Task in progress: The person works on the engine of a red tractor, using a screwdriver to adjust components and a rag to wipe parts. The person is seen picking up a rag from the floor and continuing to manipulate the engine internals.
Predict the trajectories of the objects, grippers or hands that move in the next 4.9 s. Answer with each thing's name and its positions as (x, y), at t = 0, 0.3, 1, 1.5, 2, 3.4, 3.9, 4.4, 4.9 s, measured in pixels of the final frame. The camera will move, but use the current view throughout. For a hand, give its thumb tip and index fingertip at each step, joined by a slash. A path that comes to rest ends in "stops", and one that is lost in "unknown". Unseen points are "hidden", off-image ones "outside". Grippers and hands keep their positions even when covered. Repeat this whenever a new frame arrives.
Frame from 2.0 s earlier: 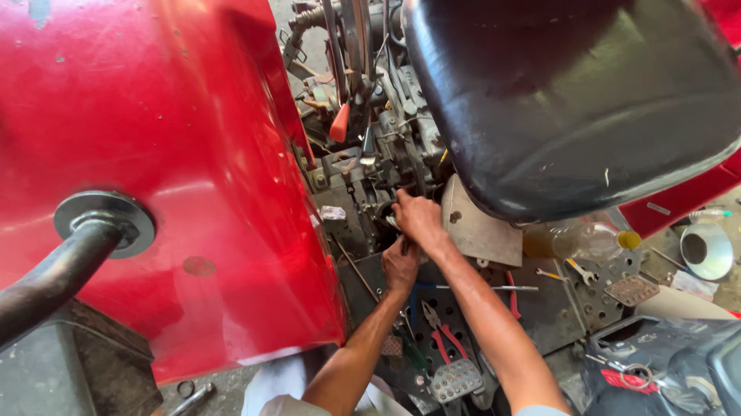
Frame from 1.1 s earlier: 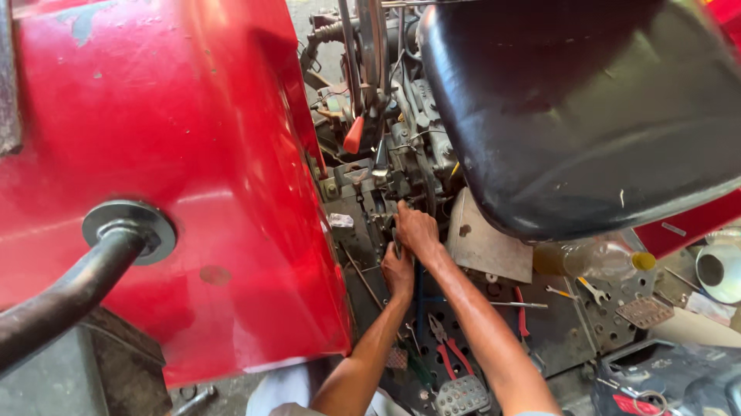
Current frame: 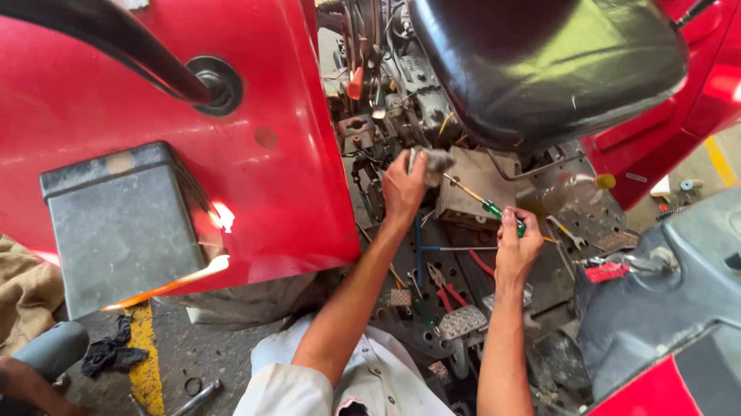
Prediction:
green-handled screwdriver: (484, 202) (475, 212) (466, 221) (434, 179) (392, 172) hidden hidden hidden (407, 165)
dirty white rag: (432, 164) (419, 160) (411, 190) (389, 170) (372, 183) (378, 174) (380, 173) (380, 179) (392, 179)
left hand: (422, 153)/(421, 158) (416, 140)/(415, 147) (421, 170)/(400, 170) (388, 182)/(384, 180) (364, 189)/(356, 180) (383, 188)/(380, 179) (382, 189)/(380, 182) (384, 189)/(382, 183) (390, 191)/(396, 190)
right hand: (508, 211)/(507, 211) (501, 220)/(499, 220) (486, 226)/(482, 226) (445, 177)/(447, 176) (396, 175)/(402, 173) (388, 180)/(393, 171) (387, 180)/(393, 172) (395, 175)/(402, 174) (415, 158)/(420, 160)

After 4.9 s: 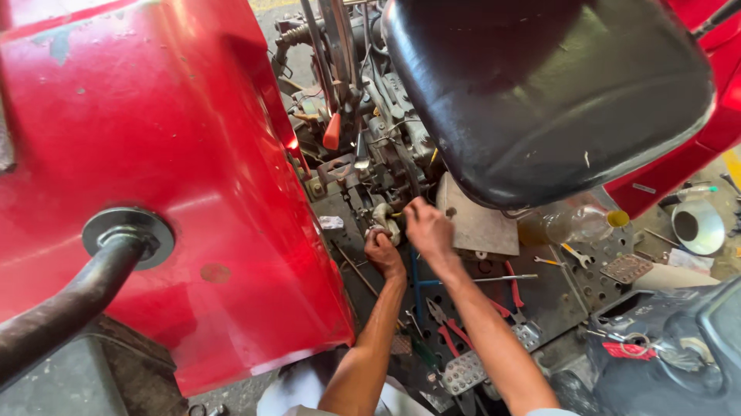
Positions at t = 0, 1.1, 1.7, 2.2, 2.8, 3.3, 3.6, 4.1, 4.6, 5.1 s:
green-handled screwdriver: (399, 214) (397, 236) (373, 212) (331, 218) (411, 209) (410, 225) (392, 219) (370, 225) stops
dirty white rag: (383, 222) (434, 254) (416, 230) (352, 222) (351, 234) (373, 218) (370, 220) (361, 219) stops
left hand: (381, 236)/(388, 234) (473, 299)/(475, 293) (453, 291)/(448, 280) (378, 258)/(376, 245) (378, 252)/(368, 225) (414, 257)/(412, 245) (414, 257)/(410, 241) (426, 261)/(415, 248) stops
right hand: (408, 207)/(413, 207) (467, 256)/(460, 255) (437, 216)/(425, 216) (365, 207)/(359, 199) (428, 214)/(431, 205) (419, 226)/(419, 216) (394, 220)/(397, 214) (380, 222)/(383, 222) stops

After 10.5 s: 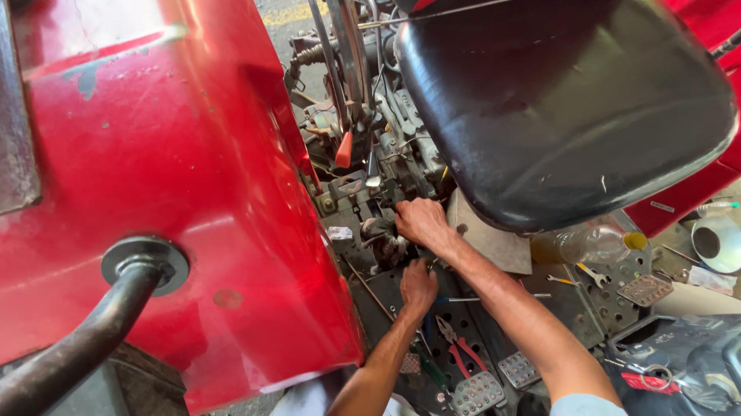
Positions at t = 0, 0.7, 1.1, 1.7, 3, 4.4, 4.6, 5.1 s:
green-handled screwdriver: hidden (382, 251) (387, 246) (416, 234) (445, 269) (441, 259) (432, 258) (428, 254)
dirty white rag: (379, 231) (379, 233) (379, 236) (374, 237) (411, 251) (408, 268) (409, 276) (399, 273)
left hand: (433, 274)/(428, 264) (408, 263)/(388, 249) (405, 262)/(390, 247) (394, 251)/(378, 239) (407, 252)/(405, 245) (399, 246)/(395, 244) (405, 250)/(402, 247) (390, 255)/(386, 254)
right hand: (398, 215)/(405, 215) (396, 228)/(402, 232) (404, 228)/(403, 233) (431, 225)/(426, 226) (424, 268)/(429, 254) (427, 265)/(426, 238) (414, 260)/(408, 246) (412, 259)/(409, 252)

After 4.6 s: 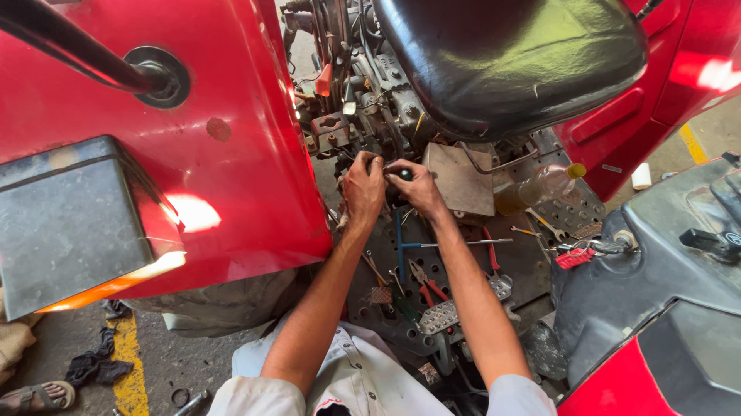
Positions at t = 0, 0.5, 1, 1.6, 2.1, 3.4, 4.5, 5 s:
green-handled screwdriver: (403, 173) (399, 168) (385, 160) (425, 180) (398, 157) (380, 176) (374, 185) (373, 190)
dirty white rag: (382, 180) (374, 180) (355, 174) (344, 188) (346, 177) (353, 185) stops
left hand: (378, 156)/(376, 158) (366, 163)/(363, 166) (342, 159)/(341, 157) (372, 189)/(368, 174) (367, 186)/(359, 170) (373, 192)/(361, 180) (373, 195)/(368, 184) (373, 195)/(367, 184)
right hand: (387, 175)/(382, 164) (385, 172)/(383, 167) (369, 157)/(365, 153) (435, 150)/(433, 150) (404, 139)/(400, 142) (378, 174)/(385, 172) (375, 176)/(379, 177) (377, 181)/(381, 182)

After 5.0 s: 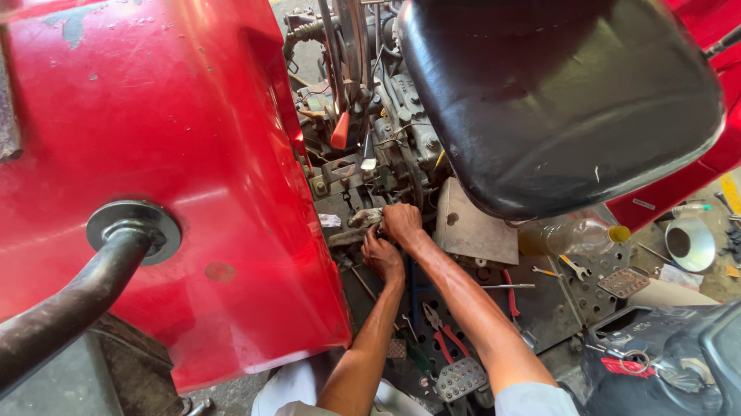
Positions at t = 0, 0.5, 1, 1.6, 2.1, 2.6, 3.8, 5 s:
green-handled screwdriver: (381, 226) (382, 223) (379, 225) (381, 224) (382, 224) (409, 220) (460, 308) (445, 357)
dirty white rag: (361, 223) (363, 220) (361, 220) (363, 220) (361, 220) (376, 223) (417, 285) outside
left hand: (381, 237)/(375, 224) (381, 239)/(375, 225) (380, 239)/(376, 225) (382, 239)/(378, 225) (383, 238)/(378, 224) (383, 231)/(379, 229) (378, 266)/(405, 256) outside
right hand: (385, 217)/(390, 217) (386, 217)/(392, 219) (385, 215)/(389, 216) (385, 216)/(389, 218) (386, 215)/(389, 215) (417, 222)/(419, 217) (477, 314)/(474, 305) (464, 369)/(477, 363)

